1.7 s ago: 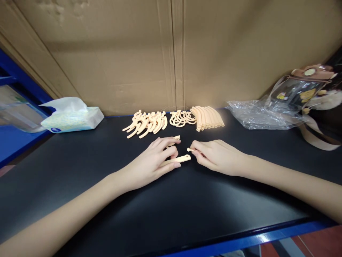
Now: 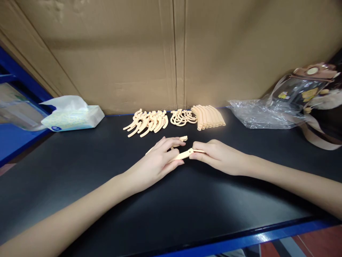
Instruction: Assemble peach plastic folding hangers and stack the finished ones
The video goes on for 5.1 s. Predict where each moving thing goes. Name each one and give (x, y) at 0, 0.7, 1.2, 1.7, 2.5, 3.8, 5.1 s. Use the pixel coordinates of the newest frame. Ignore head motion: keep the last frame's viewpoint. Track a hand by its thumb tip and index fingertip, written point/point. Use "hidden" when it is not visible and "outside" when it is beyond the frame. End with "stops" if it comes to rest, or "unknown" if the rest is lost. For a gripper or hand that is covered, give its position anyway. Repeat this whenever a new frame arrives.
peach plastic folding hanger: (181, 156) (182, 157) (182, 158) (182, 159) (172, 171) (184, 160) (183, 158)
peach hanger end piece: (199, 151) (198, 154) (197, 157) (198, 158) (190, 152) (196, 147) hidden
left hand: (182, 161)/(182, 164) (182, 162)/(180, 167) (182, 164)/(181, 169) (183, 165)/(180, 169) (169, 153)/(174, 147) (168, 152)/(181, 151) (176, 170)/(183, 142)
right hand: (190, 155)/(201, 161) (192, 158)/(198, 156) (193, 160)/(200, 156) (193, 160)/(201, 158) (198, 168)/(194, 173) (200, 147)/(190, 149) (192, 160)/(184, 147)

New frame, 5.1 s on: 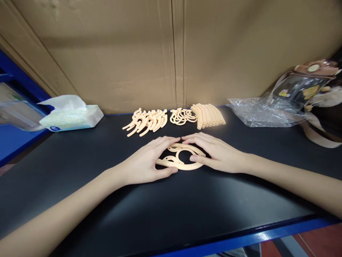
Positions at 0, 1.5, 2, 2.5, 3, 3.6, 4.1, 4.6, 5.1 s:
peach plastic folding hanger: (183, 157) (142, 144) (142, 143) (141, 143) (136, 141) stops
curved peach hanger arm: hidden hidden hidden hidden hidden hidden (219, 113) (220, 111) (192, 145)
curved peach hanger arm: hidden hidden hidden hidden hidden hidden (215, 114) (217, 111) (191, 141)
left hand: (176, 170)/(183, 141) (138, 153)/(145, 137) (137, 152)/(146, 136) (141, 153)/(147, 136) (184, 172)/(192, 153) (182, 171)/(191, 153) (181, 172)/(191, 152) (182, 171)/(189, 153) (180, 159)/(182, 142)
right hand: (191, 159)/(183, 146) (200, 146)/(207, 151) (200, 146)/(206, 151) (200, 146)/(205, 152) (199, 147)/(203, 153) (209, 115)/(212, 117) (213, 110)/(219, 108) (218, 109)/(221, 104) (202, 149)/(195, 147)

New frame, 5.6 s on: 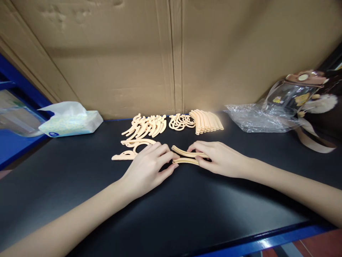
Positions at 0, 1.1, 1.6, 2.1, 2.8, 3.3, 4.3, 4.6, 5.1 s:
curved peach hanger arm: (187, 161) (190, 164) (190, 167) (189, 168) (193, 169) stops
curved peach hanger arm: (189, 154) (191, 159) (191, 162) stops
peach plastic hanger hook: hidden hidden hidden hidden hidden hidden (183, 112) (193, 144) (200, 146)
left hand: (175, 162)/(178, 160) (177, 166)/(181, 159) (178, 171)/(179, 167) (167, 149)/(165, 147) (142, 130)/(138, 130) (178, 171)/(188, 157) (179, 179)/(188, 169) stops
right hand: (198, 158)/(189, 156) (196, 167)/(190, 161) (196, 170)/(191, 164) (193, 171)/(188, 159) (197, 160)/(195, 154) (197, 122)/(197, 124) (188, 112)/(187, 116) (200, 147)/(202, 150) (206, 152)/(209, 155)

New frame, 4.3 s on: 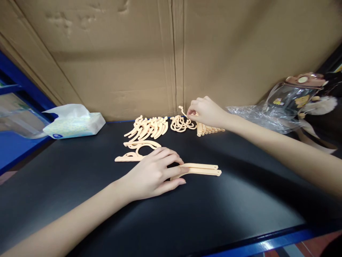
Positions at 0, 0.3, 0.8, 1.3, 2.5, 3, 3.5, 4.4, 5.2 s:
peach plastic hanger hook: (185, 114) (196, 146) (203, 147) (201, 151) (204, 152) stops
pair of peach hanger end clips: hidden hidden hidden (138, 131) (143, 132) (142, 133) (140, 133) (189, 147) (185, 148)
left hand: (183, 180)/(191, 170) (184, 181)/(191, 172) (184, 180)/(192, 171) (184, 183)/(191, 175) (151, 133)/(135, 142) (148, 135)/(135, 140) (148, 134)/(138, 137) (185, 159)/(180, 158) (177, 154)/(176, 153)
right hand: (190, 114)/(189, 118) (203, 149)/(205, 152) (209, 154)/(211, 157) (204, 157)/(208, 159) (206, 155)/(206, 158) (207, 155)/(207, 158) (206, 155)/(207, 158) (202, 146)/(193, 140) (200, 153)/(193, 149)

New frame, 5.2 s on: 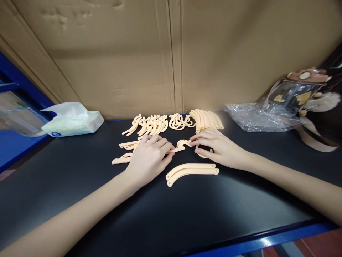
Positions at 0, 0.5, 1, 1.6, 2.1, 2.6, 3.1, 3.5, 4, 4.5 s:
peach plastic folding hanger: (129, 151) (129, 151) (136, 149) (134, 149) stops
curved peach hanger arm: (192, 171) (192, 171) (192, 171) (192, 171) (192, 171) (192, 171) (192, 171) (192, 171) (193, 172) (201, 182)
peach plastic hanger hook: (201, 153) (201, 153) (201, 153) (201, 153) (201, 153) (201, 153) (201, 153) (204, 150) (198, 143) (197, 139)
left hand: (173, 151)/(173, 151) (169, 164)/(172, 146) (138, 159)/(145, 141) (135, 158)/(144, 138) (172, 162)/(180, 156) (169, 157)/(177, 151) (169, 156)/(177, 149) (169, 156)/(177, 149) (182, 182)/(174, 181) (187, 185)/(180, 183)
right hand: (196, 151)/(190, 147) (196, 154)/(188, 147) (198, 153)/(190, 147) (199, 154)/(191, 148) (196, 157)/(188, 146) (197, 157)/(188, 147) (203, 145)/(192, 142) (206, 141)/(197, 140) (202, 143)/(202, 146) (197, 147)/(202, 153)

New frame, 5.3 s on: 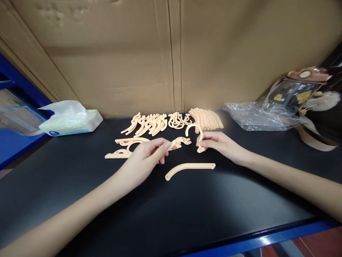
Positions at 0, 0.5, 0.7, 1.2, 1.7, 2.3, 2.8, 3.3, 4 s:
curved peach hanger arm: (170, 146) (182, 156) (184, 157) (186, 159) (187, 158) (186, 157) (186, 156) (181, 150) (181, 151)
peach plastic hanger hook: (197, 136) (203, 138) (201, 138) (199, 139) (198, 139) (198, 138) (198, 138) (196, 142) (194, 142)
left hand: (171, 143)/(170, 156) (180, 163)/(187, 161) (182, 163)/(190, 156) (183, 163)/(192, 153) (179, 162)/(192, 154) (179, 161)/(190, 154) (179, 161)/(189, 152) (179, 154)/(184, 144) (178, 157)/(184, 152)
right hand: (198, 144)/(202, 149) (199, 145)/(202, 139) (199, 145)/(195, 132) (198, 147)/(191, 133) (197, 148)/(192, 129) (196, 146)/(193, 128) (196, 146)/(194, 129) (193, 149)/(192, 134) (192, 148)/(191, 133)

